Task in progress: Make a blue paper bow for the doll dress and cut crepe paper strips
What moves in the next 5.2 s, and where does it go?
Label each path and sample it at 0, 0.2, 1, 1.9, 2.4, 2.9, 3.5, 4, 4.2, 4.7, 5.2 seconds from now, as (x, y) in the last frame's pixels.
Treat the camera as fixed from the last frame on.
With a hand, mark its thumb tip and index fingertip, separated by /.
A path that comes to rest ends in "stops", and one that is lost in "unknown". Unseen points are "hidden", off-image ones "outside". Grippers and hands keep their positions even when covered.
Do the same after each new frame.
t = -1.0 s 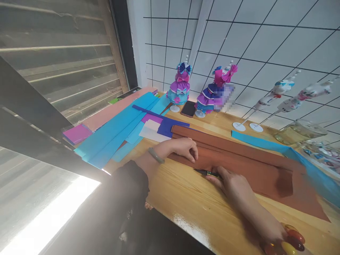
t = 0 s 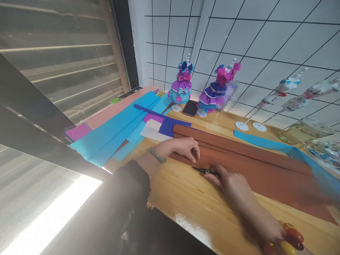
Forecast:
small black scissors: (205, 171) (203, 171) (201, 170) (196, 168) (195, 169) (193, 167) (192, 167) (191, 166) (189, 165) stops
left hand: (194, 164)/(197, 160) (194, 164)/(197, 160) (194, 164)/(197, 160) (186, 161)/(187, 158) stops
right hand: (206, 175)/(212, 174) (205, 175)/(211, 173) (202, 174)/(208, 173) (198, 171)/(202, 168) (198, 171)/(203, 170) (194, 170)/(200, 169) (192, 169)/(198, 167) (191, 169)/(197, 167) (189, 168)/(195, 166) (188, 167)/(194, 167) (186, 166)/(194, 168)

